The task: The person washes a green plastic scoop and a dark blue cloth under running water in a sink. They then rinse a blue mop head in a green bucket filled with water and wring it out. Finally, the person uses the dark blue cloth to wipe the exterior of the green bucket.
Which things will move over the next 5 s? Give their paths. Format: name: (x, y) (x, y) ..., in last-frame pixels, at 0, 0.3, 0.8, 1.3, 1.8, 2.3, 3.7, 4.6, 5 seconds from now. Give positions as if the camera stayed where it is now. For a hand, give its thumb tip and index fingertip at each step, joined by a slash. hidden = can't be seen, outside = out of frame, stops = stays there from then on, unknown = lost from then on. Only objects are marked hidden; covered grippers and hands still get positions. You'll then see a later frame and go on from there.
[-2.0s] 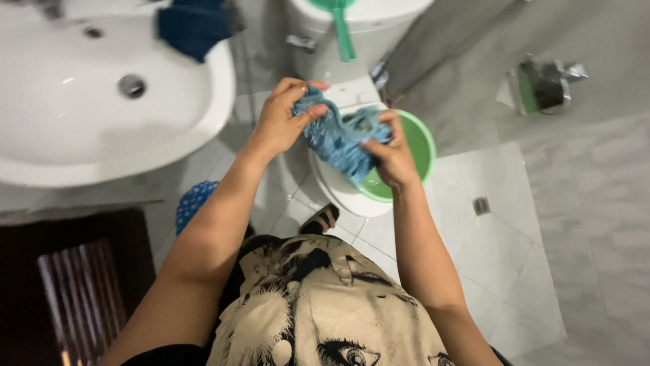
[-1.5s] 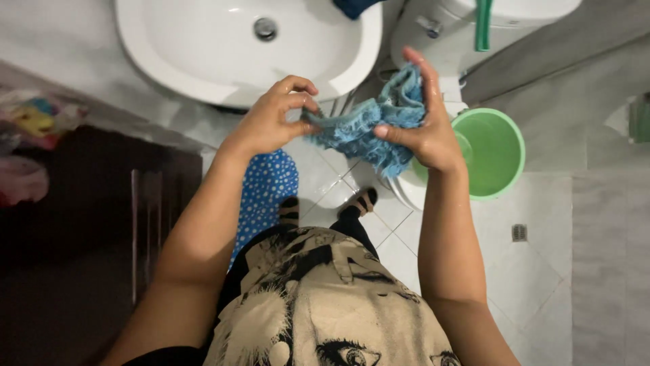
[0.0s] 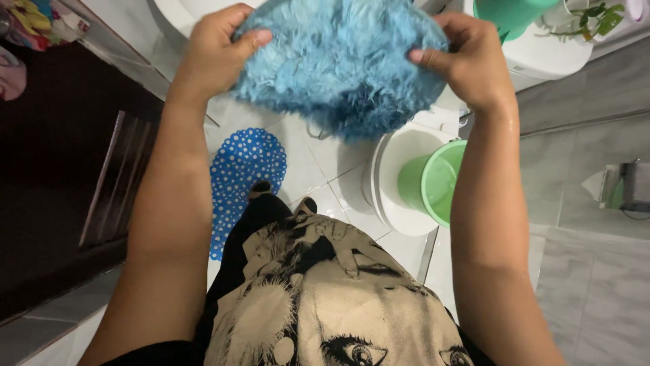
fluffy light blue mop head: (340, 61) (317, 62) (323, 71) (302, 86) (287, 83) (182, 97) stops
left hand: (264, 38)/(264, 17) outside (242, 29)/(229, 15) (221, 56)/(216, 61) (397, 119)/(408, 106) (419, 165)/(422, 162) (407, 88)/(408, 77) (406, 116)/(416, 109) (439, 155)/(443, 154)
right hand: (411, 60)/(419, 33) (438, 12)/outside (403, 64)/(414, 56) (382, 103)/(398, 87) (437, 171)/(441, 169) (443, 188)/(441, 188) (424, 112)/(415, 119) (424, 141)/(423, 137) (461, 184)/(461, 180)

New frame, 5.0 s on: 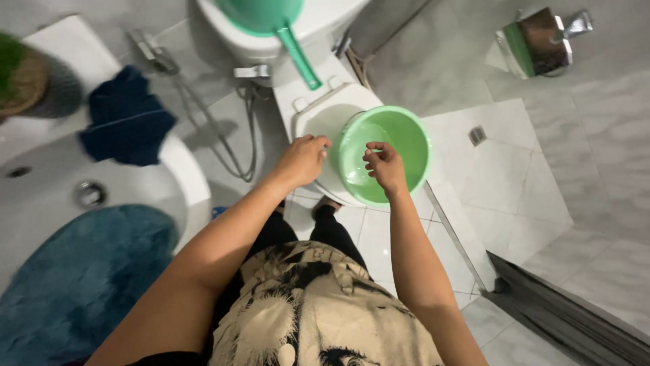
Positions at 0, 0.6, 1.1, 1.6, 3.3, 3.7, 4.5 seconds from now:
green plastic bucket: (384, 156) (355, 137) (350, 117) (346, 111) (339, 93) (325, 100) (326, 85)
dark blue cloth: (126, 119) (126, 119) (126, 119) (126, 119) (126, 119) (126, 119) outside
left hand: (322, 152)/(327, 147) (347, 76)/(343, 69) (353, 57)/(341, 64) (338, 101)/(330, 116) (303, 114)/(324, 117) (321, 95)/(321, 95) outside
right hand: (368, 153)/(368, 148) (373, 111)/(378, 90) (377, 84)/(388, 85) (377, 78)/(382, 77) (376, 87)/(385, 86) (360, 101)/(368, 98) (347, 107)/(360, 102)

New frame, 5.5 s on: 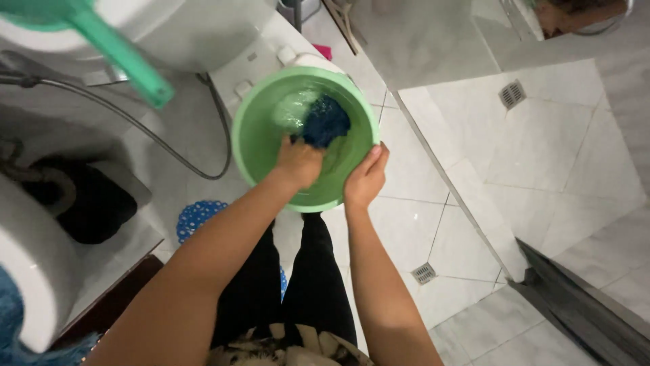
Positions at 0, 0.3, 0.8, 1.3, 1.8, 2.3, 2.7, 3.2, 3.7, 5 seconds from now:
green plastic bucket: (305, 138) (303, 135) (310, 141) (311, 145) (305, 144) (310, 141) (311, 137) (316, 143) (306, 153) (293, 157)
dark blue cloth: (323, 122) (317, 121) (277, 130) (352, 139) (356, 121) (304, 61) (334, 75) (375, 121) (256, 121) (294, 139)
left hand: (318, 163)/(318, 157) (317, 158)/(314, 155) (308, 153)/(298, 132) (352, 141)/(349, 127) (381, 101)/(356, 107) (315, 63)/(300, 54) (345, 83)/(349, 77) (391, 127)/(395, 127) (272, 137)/(256, 121) (274, 168)/(273, 155)
right hand: (377, 145)/(378, 138) (379, 147)/(379, 140) (386, 152)/(385, 147) (392, 154)/(387, 144) (368, 158)/(384, 147) (367, 160)/(385, 145) (368, 160)/(386, 146) (366, 161)/(389, 150) (362, 160)/(375, 146) (359, 162)/(373, 149)

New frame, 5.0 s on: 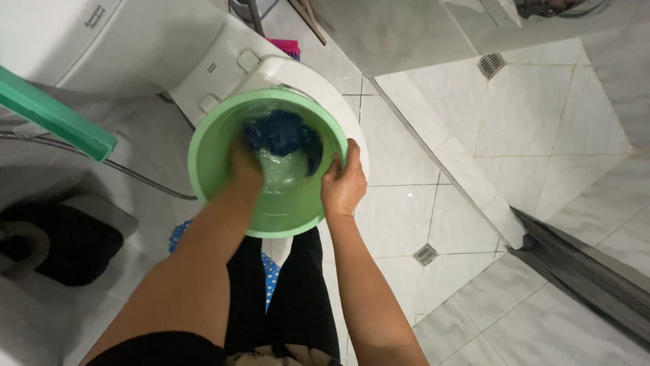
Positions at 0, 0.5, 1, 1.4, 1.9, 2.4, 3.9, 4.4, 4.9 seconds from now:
green plastic bucket: (269, 162) (270, 160) (264, 158) (266, 155) (250, 157) (257, 143) (283, 145) (315, 118) (288, 117)
dark blue cloth: (279, 135) (282, 142) (297, 136) (264, 153) (281, 141) (246, 150) (248, 150) (294, 150) (243, 128)
left hand: (261, 168)/(259, 156) (284, 142)/(283, 125) (321, 143)/(309, 146) (249, 138)/(263, 132) (311, 146)/(308, 148) (241, 200)/(233, 185) (297, 177)/(277, 170) (313, 216)/(327, 179) (272, 172)/(269, 176)
right hand: (337, 157)/(348, 142) (338, 156)/(350, 140) (335, 156)/(346, 138) (337, 156)/(349, 138) (321, 145)/(330, 126) (327, 138)/(337, 124) (338, 148)/(358, 140) (356, 159)/(391, 155) (272, 198)/(277, 187)

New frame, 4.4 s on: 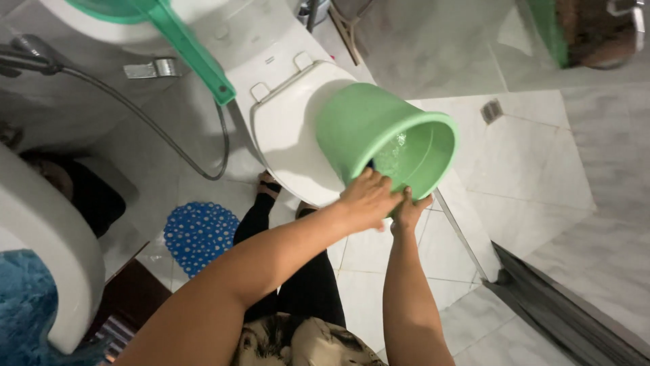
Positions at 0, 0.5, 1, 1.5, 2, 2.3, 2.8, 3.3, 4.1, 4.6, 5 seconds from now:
green plastic bucket: (384, 145) (368, 140) (361, 166) (450, 208) (574, 166) (547, 186) (477, 180) (400, 123) (403, 106) (394, 104) (394, 107)
dark blue cloth: (371, 166) (328, 142) (402, 153) (544, 174) outside (585, 187) (493, 161) (411, 138) (392, 77) (353, 78) (372, 118)
left hand: (376, 224)/(397, 194) (343, 182)/(339, 186) (359, 145)/(351, 138) (565, 163)/(550, 162) outside (598, 179)/(578, 177) (499, 169)/(492, 153) (428, 159)/(426, 123) (384, 101)/(409, 70) (362, 81)/(349, 60) (386, 129)/(371, 112)
right hand: (404, 186)/(434, 187) (340, 204)/(342, 196) (357, 191)/(363, 183) (490, 192)/(483, 195) (577, 201)/(560, 188) (567, 203)/(546, 191) (501, 184)/(490, 180) (449, 154)/(441, 148) (442, 126)/(432, 122) (430, 129)/(432, 132) (439, 127)/(440, 128)

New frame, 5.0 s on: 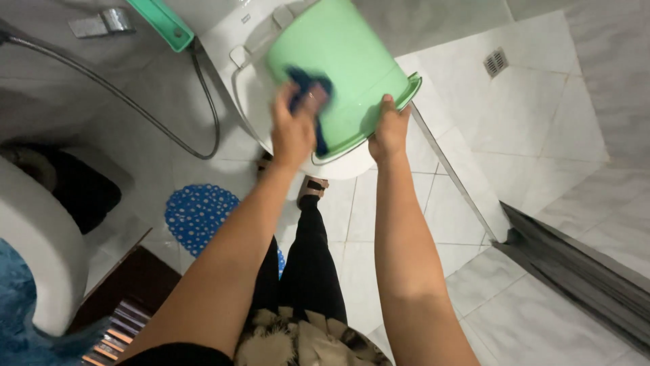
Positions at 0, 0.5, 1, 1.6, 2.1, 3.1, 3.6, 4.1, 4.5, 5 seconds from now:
green plastic bucket: (340, 76) (343, 74) (349, 77) (344, 96) (340, 96) (330, 109) (330, 107) (382, 100) (368, 97) (352, 92)
dark blue cloth: (309, 94) (310, 96) (307, 65) (308, 37) (306, 32) (285, 47) (282, 30) (368, 57) (352, 56) (365, 112)
left hand: (324, 106)/(308, 86) (299, 122)/(327, 98) (302, 91)/(328, 81) (319, 60)/(331, 26) (315, 55)/(337, 30) (314, 64)/(318, 43) (292, 47)/(312, 28) (353, 60)/(349, 13) (381, 79)/(376, 52) (366, 122)/(362, 96)
right hand: (391, 97)/(396, 96) (385, 104)/(388, 101) (415, 133)/(377, 119) (343, 136)/(353, 124) (334, 142)/(337, 132) (373, 128)/(386, 130) (365, 129)/(372, 125) (420, 139)/(403, 120) (407, 140)/(386, 119) (392, 140)/(381, 126)

